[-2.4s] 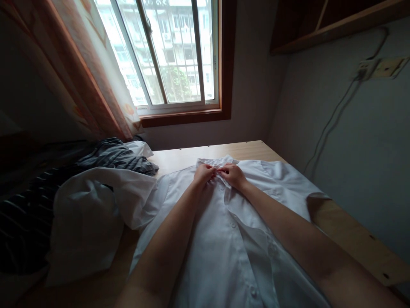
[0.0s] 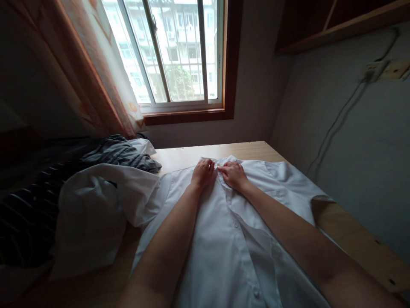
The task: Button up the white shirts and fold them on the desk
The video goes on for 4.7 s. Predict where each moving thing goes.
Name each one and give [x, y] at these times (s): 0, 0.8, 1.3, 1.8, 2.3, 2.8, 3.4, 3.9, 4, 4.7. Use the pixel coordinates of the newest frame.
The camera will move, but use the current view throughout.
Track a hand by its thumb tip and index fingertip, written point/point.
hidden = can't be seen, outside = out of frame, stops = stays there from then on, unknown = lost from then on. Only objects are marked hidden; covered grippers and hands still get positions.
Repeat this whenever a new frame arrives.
left hand: [213, 164]/[214, 167] [209, 165]/[200, 158] [208, 167]/[198, 157] [214, 170]/[205, 160] [216, 168]/[207, 162] [218, 168]/[207, 161] [219, 169]/[207, 161] [216, 169]/[218, 163] [216, 170]/[218, 164] [221, 173]/[218, 165]
right hand: [222, 172]/[218, 170] [235, 165]/[233, 156] [232, 167]/[233, 162] [226, 169]/[233, 161] [226, 172]/[221, 170] [225, 173]/[221, 172] [226, 168]/[224, 168] [227, 170]/[223, 169] [228, 170]/[223, 169] [228, 171]/[224, 172]

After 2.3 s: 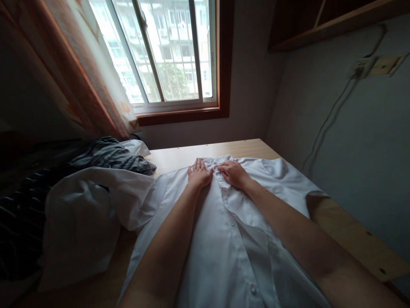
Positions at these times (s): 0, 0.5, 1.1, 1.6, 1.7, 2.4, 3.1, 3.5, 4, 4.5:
white button-up shirt: [225, 218] [225, 219] [225, 219] [224, 218] [225, 218] [224, 218] [224, 216] [223, 213] [223, 212] [222, 210]
left hand: [211, 168]/[203, 162] [214, 167]/[203, 161] [215, 168]/[203, 161] [212, 168]/[214, 163] [212, 169]/[214, 164] [217, 172]/[214, 164] [215, 169]/[214, 162] [212, 169]/[211, 159] [214, 179]/[212, 171] [213, 179]/[213, 174]
right hand: [222, 172]/[217, 169] [221, 172]/[217, 171] [222, 168]/[220, 167] [223, 169]/[219, 168] [224, 169]/[219, 168] [224, 171]/[220, 171] [220, 188]/[219, 175] [217, 183]/[216, 172] [220, 173]/[217, 170] [219, 178]/[217, 178]

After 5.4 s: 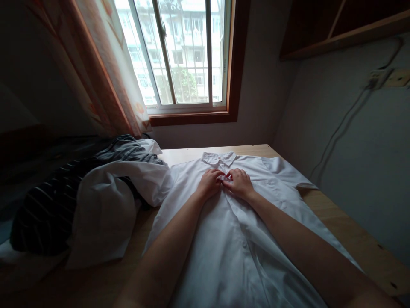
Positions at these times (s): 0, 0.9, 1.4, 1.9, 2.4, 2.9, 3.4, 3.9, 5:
left hand: [219, 180]/[225, 176] [222, 178]/[224, 178] [222, 177]/[223, 177] [223, 176]/[221, 177] [223, 177]/[222, 178] [221, 172]/[220, 175] stops
right hand: [223, 181]/[227, 178] [230, 178]/[228, 178] [229, 177]/[227, 177] [228, 177]/[225, 177] [228, 178]/[225, 177] [228, 174]/[224, 174] [226, 175]/[223, 175] stops

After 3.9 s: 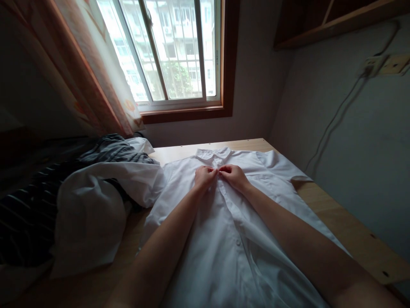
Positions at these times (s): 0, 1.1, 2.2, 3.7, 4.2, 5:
left hand: [215, 170]/[216, 173] [214, 171]/[215, 173] [216, 171]/[215, 172] [213, 172]/[215, 168] [212, 173]/[206, 167] [190, 173]/[185, 167]
right hand: [219, 172]/[217, 172] [219, 175]/[218, 174] [221, 171]/[220, 174] [229, 166]/[224, 167] [229, 174]/[234, 166] [229, 165]/[228, 160]

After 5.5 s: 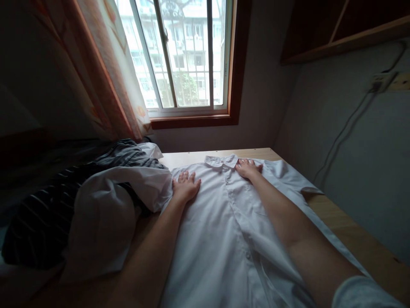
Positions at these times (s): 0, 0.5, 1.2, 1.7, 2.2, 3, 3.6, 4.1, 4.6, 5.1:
left hand: [199, 179]/[193, 173] [201, 178]/[196, 174] [223, 179]/[222, 173] [222, 179]/[223, 175] [224, 178]/[229, 177] [225, 178]/[225, 172] stops
right hand: [235, 164]/[238, 160] [229, 173]/[226, 170] [228, 174]/[225, 172] [228, 176]/[222, 176] [237, 172]/[230, 174] [228, 179]/[228, 171] [252, 178]/[256, 171] [236, 174]/[236, 168] [256, 167]/[258, 164] [231, 192]/[230, 181]

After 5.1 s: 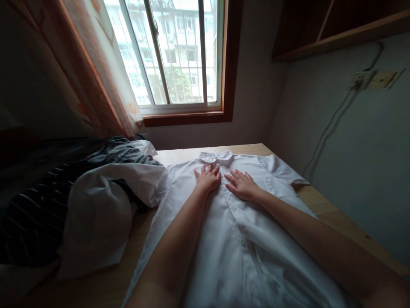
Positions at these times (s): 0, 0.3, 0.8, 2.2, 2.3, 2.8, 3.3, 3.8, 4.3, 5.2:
white button-up shirt: [229, 210] [229, 212] [227, 211] [227, 194] [228, 194] stops
left hand: [220, 173]/[218, 166] [219, 172]/[214, 166] [187, 170]/[185, 165] [213, 181]/[214, 169] [216, 181]/[222, 174] [220, 185]/[225, 181] [221, 184]/[224, 184] [219, 182]/[222, 180] [225, 187]/[224, 184] [225, 185]/[222, 186]
right hand: [226, 186]/[225, 176] [230, 198]/[228, 184] unknown

